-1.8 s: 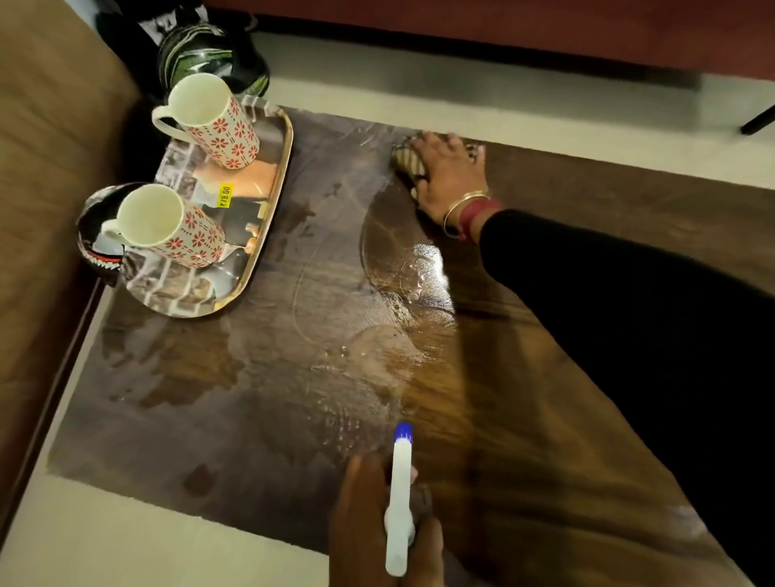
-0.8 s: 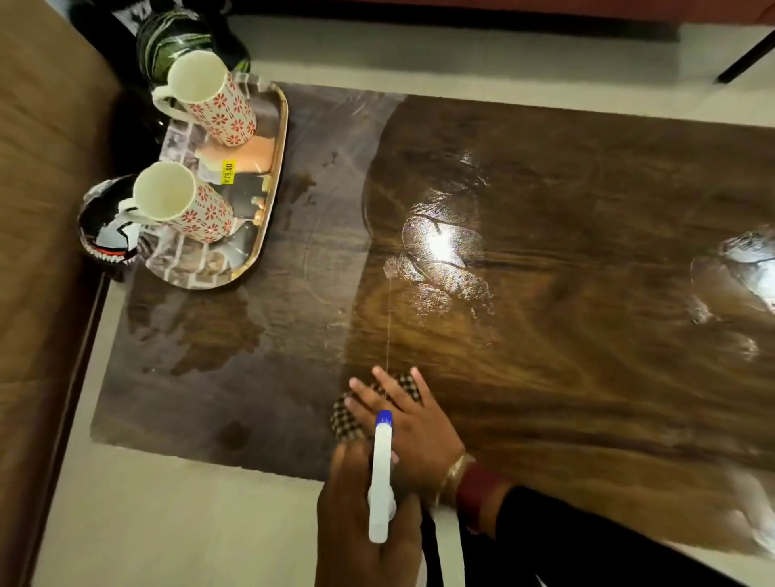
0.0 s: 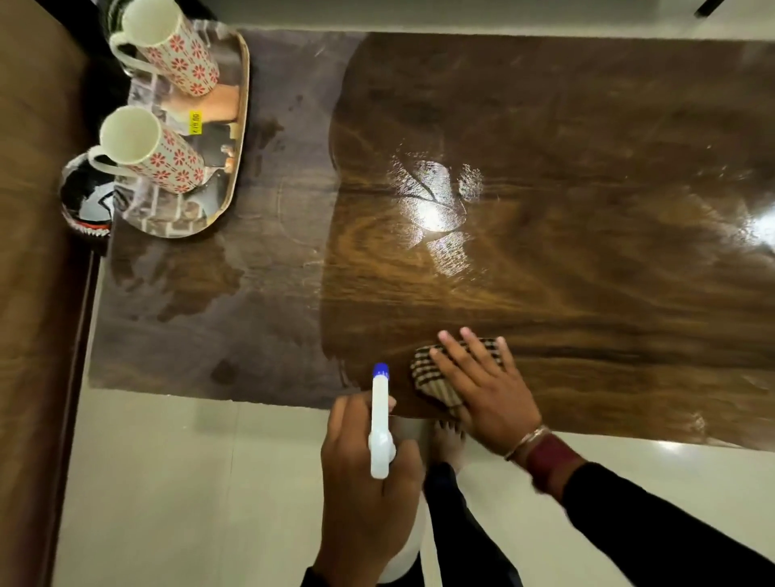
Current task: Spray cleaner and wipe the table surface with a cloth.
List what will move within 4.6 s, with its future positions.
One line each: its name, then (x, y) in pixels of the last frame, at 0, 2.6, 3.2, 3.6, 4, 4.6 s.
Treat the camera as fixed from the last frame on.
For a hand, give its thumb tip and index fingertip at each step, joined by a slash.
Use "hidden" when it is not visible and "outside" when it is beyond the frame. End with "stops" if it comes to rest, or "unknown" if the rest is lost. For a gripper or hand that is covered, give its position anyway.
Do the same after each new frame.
white spray bottle with blue nozzle: (381, 445) hidden (284, 280) (256, 281) (223, 283) (165, 348)
checkered cloth: (446, 373) (320, 102) (278, 41) (279, 58) (278, 95) (270, 173)
right hand: (457, 400)/(437, 349) (332, 127)/(314, 84) (282, 66)/(269, 25) (281, 83)/(269, 44) (280, 119)/(266, 81) (271, 200)/(258, 162)

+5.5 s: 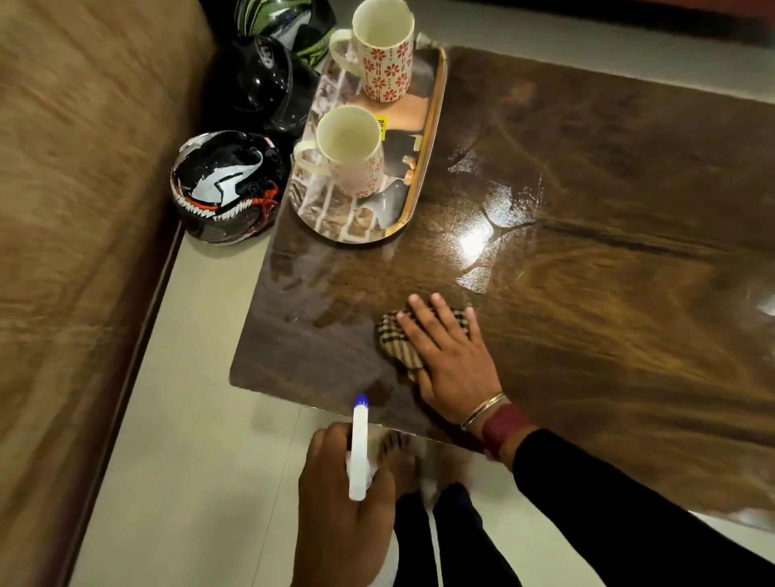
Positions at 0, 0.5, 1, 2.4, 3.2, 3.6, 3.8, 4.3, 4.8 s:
white spray bottle with blue nozzle: (360, 466) (319, 502) (284, 487) (216, 493) (262, 463) (290, 440) (305, 428) (379, 350) (384, 352)
checkered cloth: (412, 336) (347, 337) (422, 334) (245, 324) (437, 330) (323, 298) (456, 283) (475, 353) (469, 356)
left hand: (385, 471)/(371, 440) (348, 513)/(340, 474) (315, 483)/(308, 458) (251, 481)/(244, 447) (292, 452)/(272, 427) unknown
right hand: (419, 366)/(406, 313) (345, 369)/(343, 312) (394, 363)/(423, 311) (244, 360)/(232, 321) (411, 367)/(440, 316) (317, 330)/(310, 278) (447, 319)/(457, 269) (462, 389)/(469, 334) (455, 404)/(468, 333)

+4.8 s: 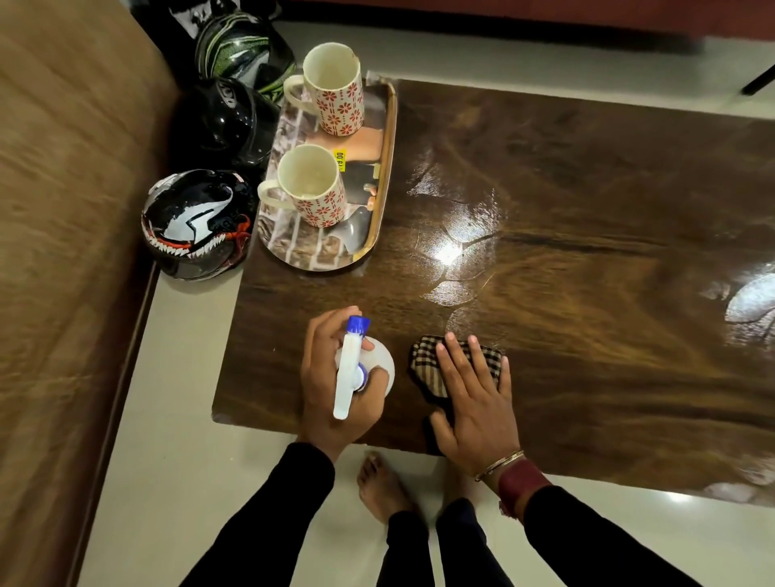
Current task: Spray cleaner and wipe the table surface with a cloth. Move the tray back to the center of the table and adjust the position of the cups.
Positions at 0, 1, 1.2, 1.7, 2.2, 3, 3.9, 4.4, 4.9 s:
checkered cloth: (446, 367) (459, 384) stops
printed serving tray: (327, 172) (327, 172) (327, 172) (330, 165) (348, 174) (591, 212) (656, 265) (656, 265) (593, 203)
cream mug with red flowers: (311, 184) (311, 184) (311, 184) (315, 192) (323, 194) (547, 195) (615, 247) (615, 246) (641, 242)
cream mug with red flowers: (334, 88) (334, 88) (334, 88) (337, 86) (371, 94) (672, 185) (712, 265) (709, 265) (716, 269)
left hand: (374, 364)/(354, 311) (251, 340)/(252, 349) (270, 287)/(272, 306) (313, 262)/(311, 273) (315, 266)/(304, 267) (467, 238)/(456, 227) (538, 261)/(525, 243) (535, 267)/(519, 252) (535, 337)/(516, 320)
right hand: (436, 414)/(442, 345) (435, 292)/(437, 247) (416, 197)/(416, 169) (382, 78)/(388, 65) (415, 102)/(416, 97) (700, 235)/(708, 240) (748, 309)/(772, 328) (760, 304)/(766, 317) (596, 371)/(611, 363)

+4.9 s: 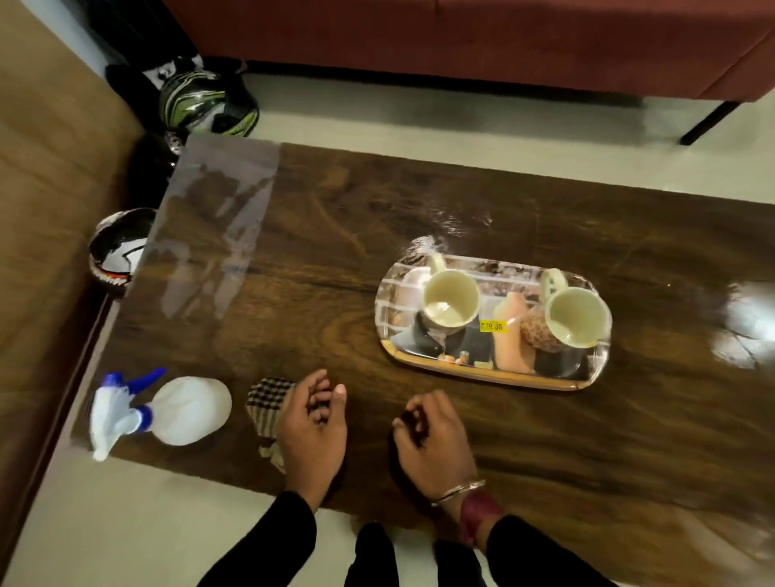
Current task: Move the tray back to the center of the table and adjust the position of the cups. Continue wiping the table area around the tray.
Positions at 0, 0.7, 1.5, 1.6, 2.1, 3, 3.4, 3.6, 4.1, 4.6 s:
white spray bottle with blue nozzle: (166, 413) (166, 413) (159, 396) (163, 401) (144, 371) (146, 315) (114, 295) (114, 294) (112, 339) (156, 345)
checkered cloth: (271, 411) (281, 409) (251, 197) (216, 202) (253, 177) (172, 187) (335, 154) (264, 149) (265, 337) (287, 352)
left hand: (339, 387)/(326, 370) (158, 454)/(144, 467) (150, 348)/(141, 352) (154, 353)/(146, 353) (139, 343)/(136, 338) (147, 276)/(138, 269) (118, 250)/(106, 251) (117, 253)/(109, 246) (121, 307)/(118, 287) (147, 310)/(154, 299)
right hand: (398, 422)/(406, 416) (268, 438)/(270, 393) (238, 213)/(254, 183) (212, 229)/(216, 194) (238, 191)/(251, 166) (181, 198)/(161, 175) (316, 170)/(340, 148) (250, 167)/(264, 139) (260, 364)/(247, 320) (271, 380)/(276, 334)

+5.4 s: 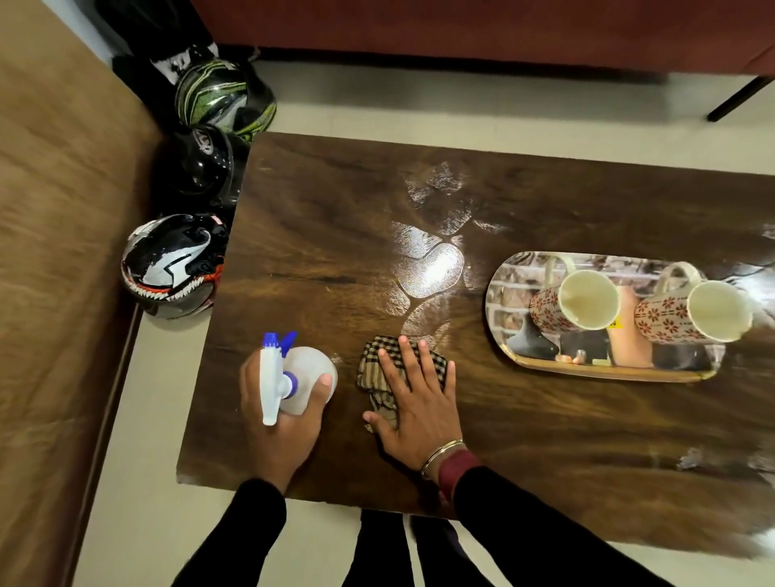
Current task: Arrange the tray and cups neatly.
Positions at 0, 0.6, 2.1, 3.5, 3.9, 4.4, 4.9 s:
left hand: (330, 377)/(271, 347) (485, 401)/(478, 401) (507, 342)/(505, 331) (594, 344)/(554, 292) (588, 346)/(553, 290) (587, 343)/(553, 290) (586, 351)/(540, 288)
right hand: (367, 411)/(385, 350) (673, 391)/(674, 387) (705, 348)/(713, 331) (643, 335)/(704, 311) (644, 335)/(706, 311) (644, 335)/(708, 312) (640, 343)/(718, 311)

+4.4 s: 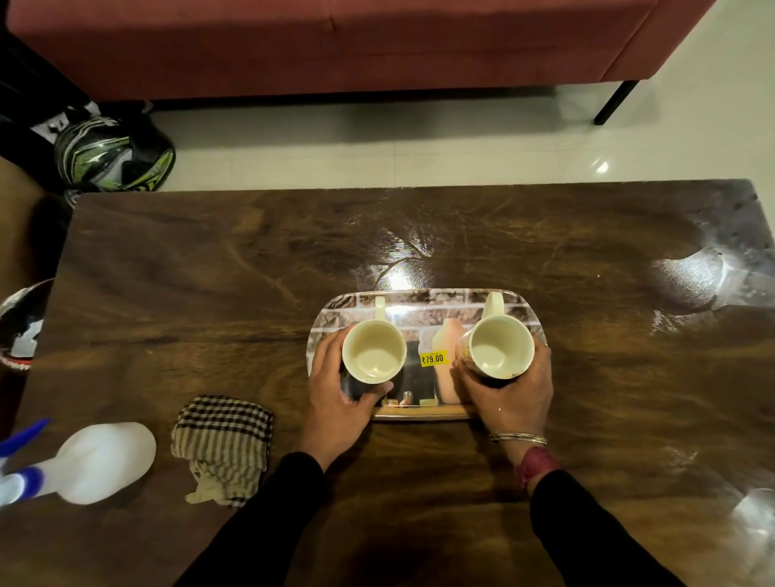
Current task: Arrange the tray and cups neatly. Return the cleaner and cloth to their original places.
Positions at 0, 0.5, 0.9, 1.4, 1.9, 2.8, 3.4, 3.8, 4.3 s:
white spray bottle with blue nozzle: (76, 468) (76, 468) (76, 468) (76, 468) (76, 468) (92, 476) outside outside outside
checkered cloth: (223, 447) (223, 447) (223, 447) (223, 447) (218, 437) (232, 422) (182, 473) outside hidden
left hand: (392, 380)/(356, 329) (393, 389)/(344, 328) (371, 416)/(320, 364) (284, 463)/(253, 445) (87, 508)/(20, 521) (86, 446)/(49, 432) outside unknown
right hand: (455, 364)/(514, 332) (452, 372)/(518, 332) (457, 420)/(526, 392) (347, 445)/(376, 422) (174, 505)/(199, 431) (216, 447)/(211, 404) (193, 449)/(133, 405) unknown

